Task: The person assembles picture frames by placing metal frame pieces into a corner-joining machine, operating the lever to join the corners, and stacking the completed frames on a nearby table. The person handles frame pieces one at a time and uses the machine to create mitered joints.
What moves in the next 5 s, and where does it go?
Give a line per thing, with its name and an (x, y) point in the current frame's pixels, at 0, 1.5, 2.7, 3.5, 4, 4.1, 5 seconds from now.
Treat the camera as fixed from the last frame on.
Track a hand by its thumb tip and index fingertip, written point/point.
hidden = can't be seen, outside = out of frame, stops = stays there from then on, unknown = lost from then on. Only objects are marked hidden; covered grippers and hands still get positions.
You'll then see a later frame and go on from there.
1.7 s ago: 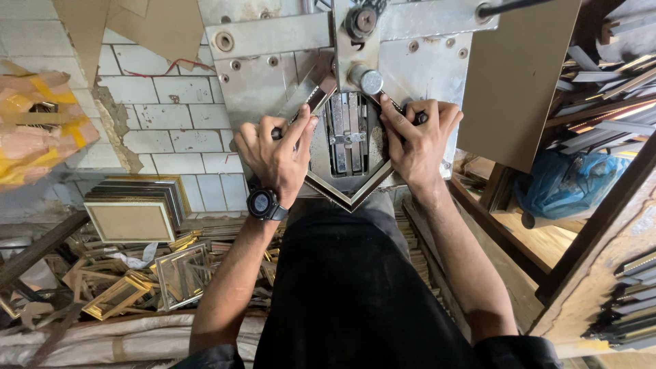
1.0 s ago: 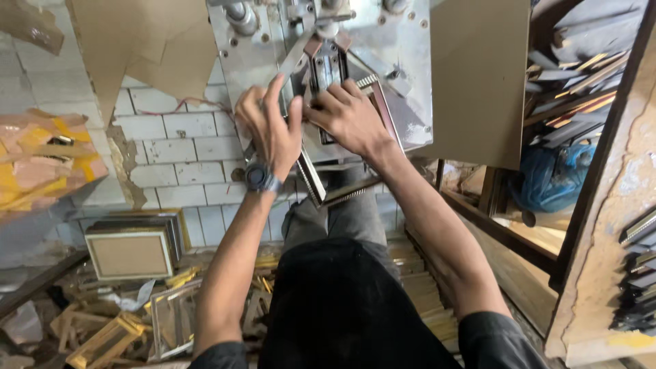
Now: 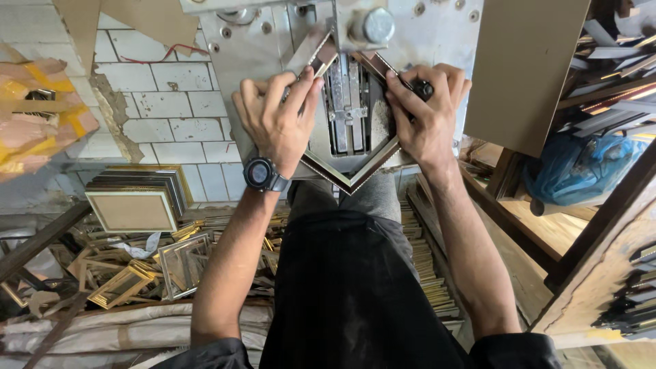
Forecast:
assembled dark brown picture frame: (346, 118) (335, 133) outside outside hidden hidden hidden
dark mitered frame strip: hidden hidden outside (538, 264) (363, 76) (365, 80) (357, 73)
left hand: (320, 81)/(311, 70) (291, 161)/(242, 175) (655, 294)/outside (508, 255)/(541, 242) (347, 120)/(339, 108) (352, 108)/(343, 90) (349, 102)/(347, 80)
right hand: (389, 93)/(388, 76) (380, 138)/(381, 103) outside (570, 295)/(588, 283) (497, 105)/(541, 65) (470, 98)/(495, 67) (462, 88)/(479, 66)

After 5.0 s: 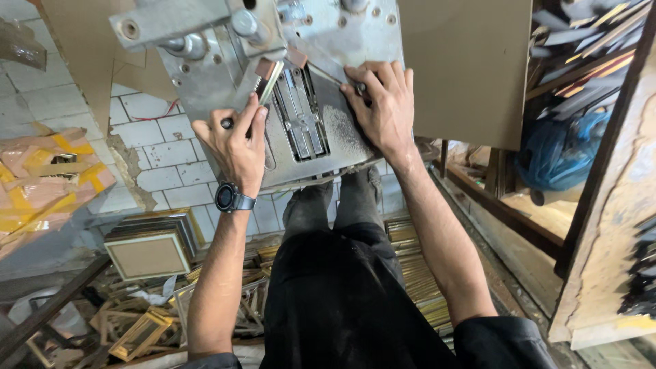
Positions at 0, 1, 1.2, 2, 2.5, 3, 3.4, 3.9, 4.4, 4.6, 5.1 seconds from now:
dark mitered frame strip: (263, 88) (242, 90) (239, 89) (242, 88) (248, 97) (248, 102) (300, 80) (326, 97) (287, 103) (264, 98) (257, 102)
dark mitered frame strip: hidden hidden hidden hidden hidden hidden outside outside (388, 154) (327, 112) (325, 104)
left hand: (264, 111)/(255, 95) (243, 117)/(232, 98) (241, 115)/(230, 97) (246, 120)/(234, 103) (251, 126)/(239, 108) (253, 125)/(242, 116) (279, 111)/(272, 94) (308, 112)/(296, 102) (280, 118)/(271, 105) (270, 114)/(257, 94) (267, 111)/(252, 99)
right hand: (344, 88)/(349, 70) outside outside outside outside (330, 91)/(310, 68) outside outside (409, 183)/(416, 159) (353, 133)/(352, 115) (357, 127)/(354, 110)

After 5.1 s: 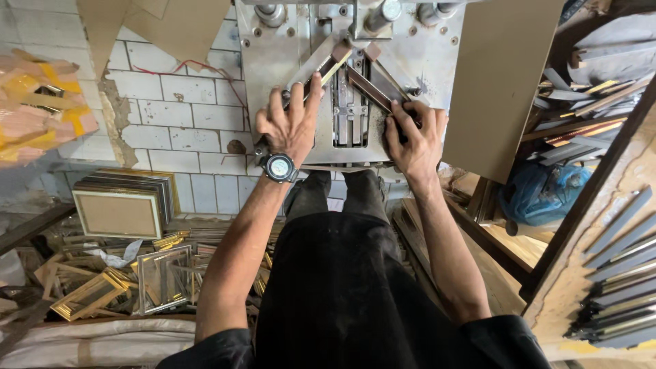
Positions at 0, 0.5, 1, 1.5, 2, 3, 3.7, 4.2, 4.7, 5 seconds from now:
dark mitered frame strip: (325, 74) (331, 81) (328, 86) (327, 95) (333, 97) (334, 161) stops
dark mitered frame strip: (373, 92) (388, 87) (387, 90) (388, 100) (406, 114) (403, 140) stops
dark mitered frame strip: (618, 220) (618, 220) (618, 220) (618, 220) (618, 220) (487, 175) (334, 108) (344, 87) (338, 94) (334, 94)
dark mitered frame strip: (622, 240) (622, 240) (622, 240) (622, 240) (622, 240) (586, 224) (372, 96) (394, 94) (392, 104) (390, 104)
left hand: (320, 89)/(316, 73) (329, 97)/(327, 79) (328, 98)/(328, 82) (327, 106)/(326, 92) (321, 126)/(313, 101) (552, 219)/(558, 202) (315, 147)/(322, 134) (347, 110)/(352, 92) stops
right hand: (393, 119)/(396, 103) (394, 107)/(394, 87) (399, 107)/(394, 85) (396, 115)/(390, 92) (440, 144)/(461, 128) outside (405, 152)/(408, 124) (421, 126)/(419, 109) (414, 110)/(414, 92) (414, 115)/(413, 96)

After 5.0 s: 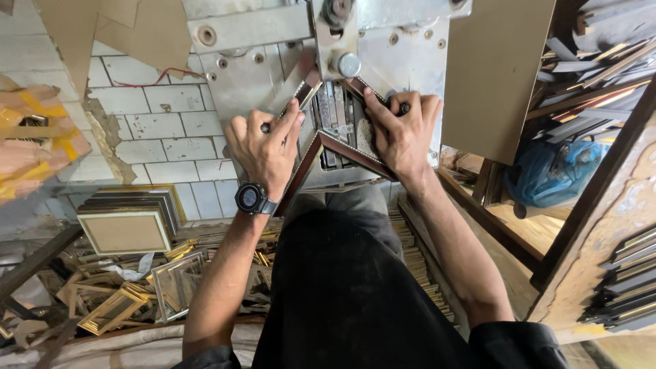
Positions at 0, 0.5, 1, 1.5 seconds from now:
dark mitered frame strip: (300, 172) (306, 173) (312, 173) (322, 178)
dark mitered frame strip: (358, 155) (331, 124) (299, 87) (311, 93)
dark mitered frame strip: (299, 98) (325, 115) (371, 74) (378, 94)
dark mitered frame strip: (367, 97) (379, 107) (376, 161) (377, 172)
left hand: (300, 120)/(297, 104) (349, 172)/(353, 158) (290, 125)/(280, 118) (309, 116)/(304, 97)
right hand: (374, 117)/(368, 97) (362, 130)/(365, 113) (392, 113)/(393, 100) (381, 103)/(378, 87)

